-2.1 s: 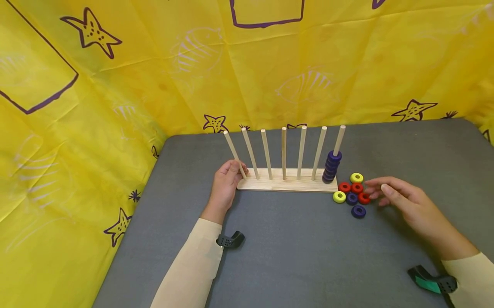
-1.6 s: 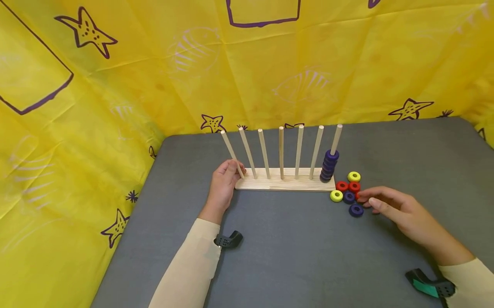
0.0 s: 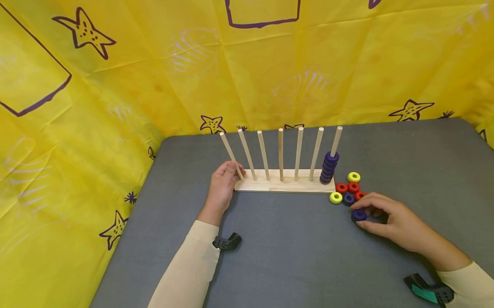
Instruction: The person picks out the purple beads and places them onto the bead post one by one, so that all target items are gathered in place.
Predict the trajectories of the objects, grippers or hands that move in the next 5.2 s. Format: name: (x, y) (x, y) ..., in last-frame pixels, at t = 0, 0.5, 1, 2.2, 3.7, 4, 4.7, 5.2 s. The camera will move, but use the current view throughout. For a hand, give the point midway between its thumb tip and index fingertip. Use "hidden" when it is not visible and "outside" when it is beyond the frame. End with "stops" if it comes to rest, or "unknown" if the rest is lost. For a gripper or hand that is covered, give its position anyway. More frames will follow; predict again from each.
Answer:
purple bead: (359, 216) (362, 211) (364, 201) (364, 177) (358, 138) (352, 132) (343, 127) (341, 129)
right hand: (354, 218) (357, 214) (360, 206) (361, 183) (356, 144) (350, 138) (342, 132) (339, 134)

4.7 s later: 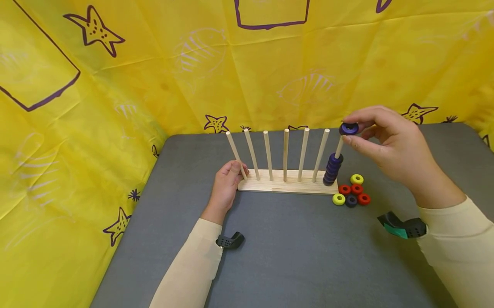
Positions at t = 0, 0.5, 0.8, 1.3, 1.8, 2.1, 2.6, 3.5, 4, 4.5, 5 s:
purple bead: (349, 128) (346, 130) (345, 134) (337, 152) stops
right hand: (348, 133) (344, 135) (342, 137) (343, 138) (350, 137) (362, 136) (370, 147) (366, 176) (360, 192) (350, 207) (349, 208)

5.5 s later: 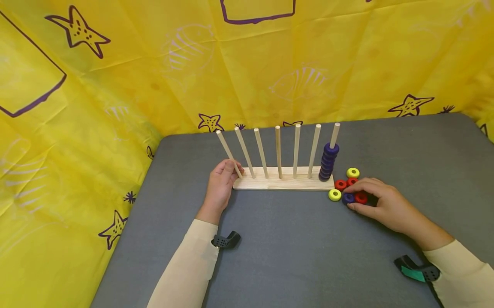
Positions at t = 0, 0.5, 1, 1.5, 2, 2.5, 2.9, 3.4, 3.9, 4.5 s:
purple bead: (348, 198) (353, 191) (357, 187) (360, 187) (361, 184) (362, 179) (362, 170) (362, 159) (358, 151) (348, 136)
right hand: (346, 201) (351, 195) (355, 192) (357, 190) (358, 190) (357, 183) (355, 171) (358, 161) (355, 152) (345, 137)

